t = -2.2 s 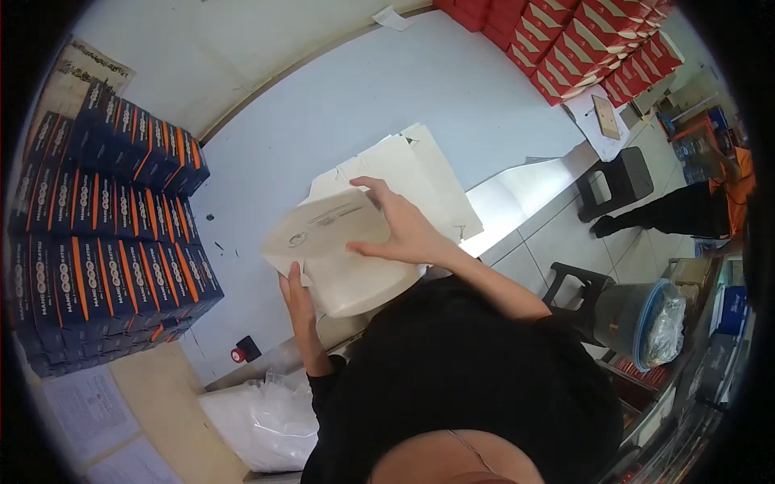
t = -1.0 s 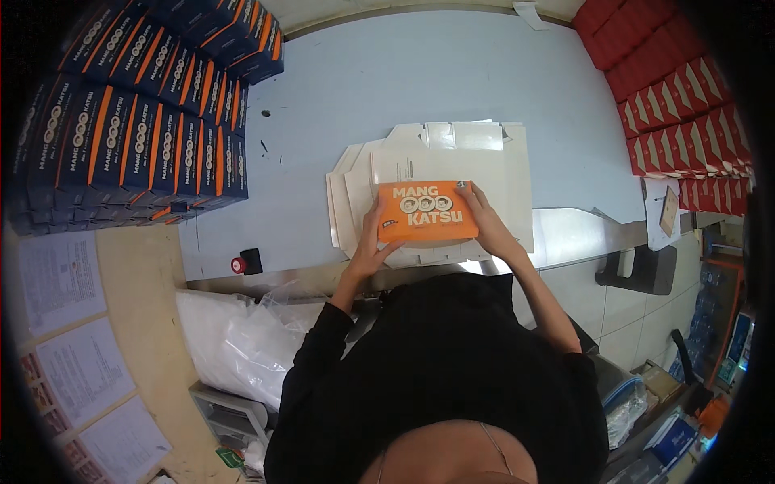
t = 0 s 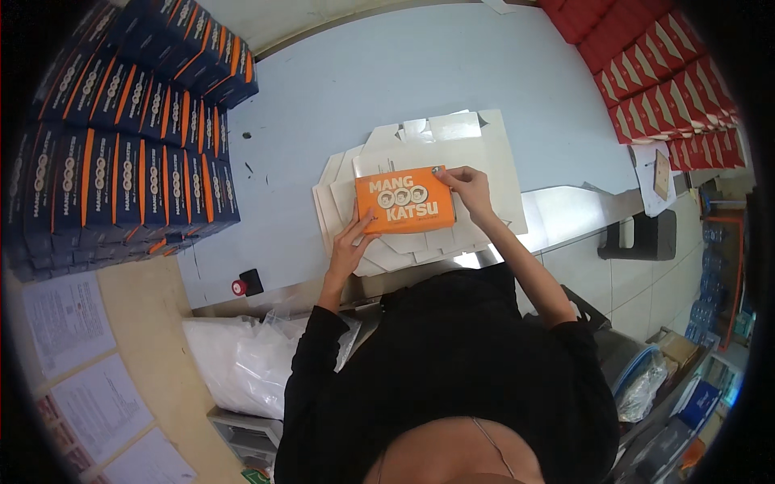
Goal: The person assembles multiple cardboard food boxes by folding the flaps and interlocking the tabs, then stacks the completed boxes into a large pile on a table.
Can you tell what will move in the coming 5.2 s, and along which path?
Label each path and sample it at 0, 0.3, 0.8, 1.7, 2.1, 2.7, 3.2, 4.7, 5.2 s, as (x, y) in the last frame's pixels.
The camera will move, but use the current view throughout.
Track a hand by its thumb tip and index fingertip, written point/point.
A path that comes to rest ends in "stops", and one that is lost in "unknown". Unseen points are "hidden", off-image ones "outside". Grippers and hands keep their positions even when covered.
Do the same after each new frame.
orange and navy food box: (406, 201) (403, 202) (405, 197) (411, 199) (411, 198) (404, 198) (349, 111) hidden hidden
orange and navy food box: (448, 154) (448, 154) (448, 154) (448, 154) (448, 154) (448, 154) (448, 154) (410, 189) (375, 200)
left hand: (378, 236)/(372, 208) (375, 236)/(369, 210) (365, 223)/(369, 201) (374, 226)/(368, 210) (380, 232)/(376, 214) (399, 234)/(397, 214) (392, 224)/(375, 215) (442, 197)/(445, 200) (440, 197)/(433, 185)
right hand: (438, 175)/(444, 175) (440, 176)/(440, 171) (444, 223)/(434, 202) (453, 215)/(447, 198) (457, 216)/(445, 202) (434, 224)/(416, 202) (372, 117)/(315, 95) (513, 215)/(506, 206) (450, 217)/(449, 200)

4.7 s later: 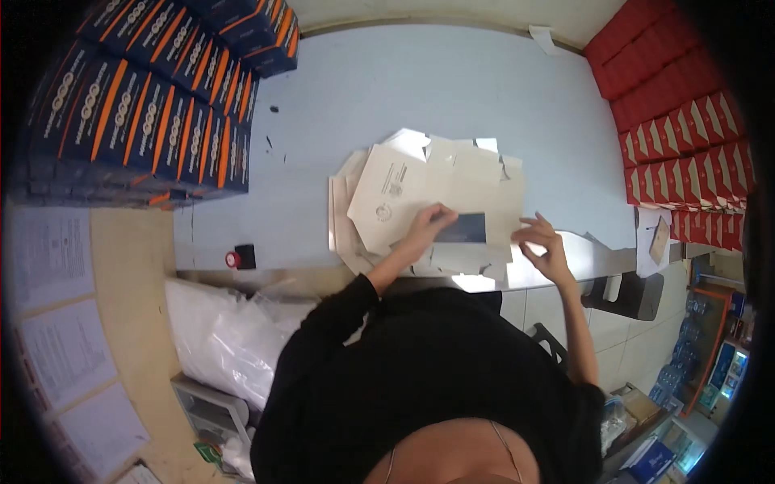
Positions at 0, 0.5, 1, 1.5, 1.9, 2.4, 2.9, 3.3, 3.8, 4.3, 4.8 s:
orange and navy food box: (436, 203) (417, 193) (504, 156) (514, 230) (450, 157) (457, 159) (467, 178) (436, 190) (457, 214) (448, 214) (436, 226)
left hand: (457, 217)/(458, 220) (468, 219)/(464, 207) (427, 232)/(420, 206) (440, 267)/(392, 211) (388, 236)/(330, 181) (411, 206)/(362, 163) (445, 237)/(423, 174) (430, 226)/(398, 197) (434, 258)/(435, 223) (437, 256)/(435, 231) (379, 201)/(375, 172)
right hand: (519, 250)/(515, 240) (470, 240)/(473, 224) (485, 224)/(506, 161) (442, 244)/(422, 221) (442, 231)/(451, 223) (427, 253)/(407, 241) (471, 206)/(477, 180) (452, 212)/(466, 183) (467, 210)/(467, 204) (450, 226)/(455, 212) (456, 209)/(470, 182)

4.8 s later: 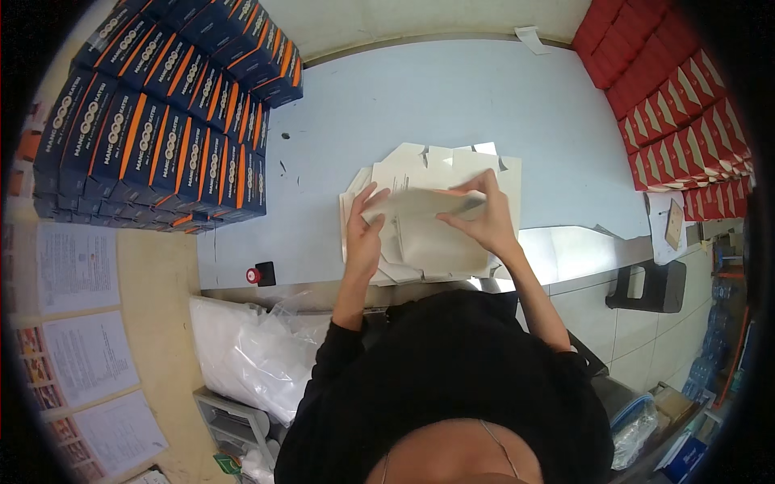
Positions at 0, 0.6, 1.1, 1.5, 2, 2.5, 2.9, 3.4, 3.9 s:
orange and navy food box: (434, 227) (437, 221) (437, 220) (435, 222) outside outside hidden hidden hidden
stack of flat white box blanks: (430, 214) (430, 214) (430, 214) (430, 214) (430, 214) (430, 214) (431, 219) (438, 209) (472, 229)
left hand: (380, 211)/(375, 184) (394, 216)/(387, 207) (414, 254)/(409, 227) (407, 253)/(410, 236) (364, 207)/(355, 199) (396, 240)/(369, 222) (383, 231)/(345, 228) (362, 232)/(351, 218) (342, 227)/(341, 214)
right hand: (452, 210)/(463, 182) (476, 212)/(473, 187) (471, 253)/(469, 213) (465, 256)/(455, 217) outside unknown

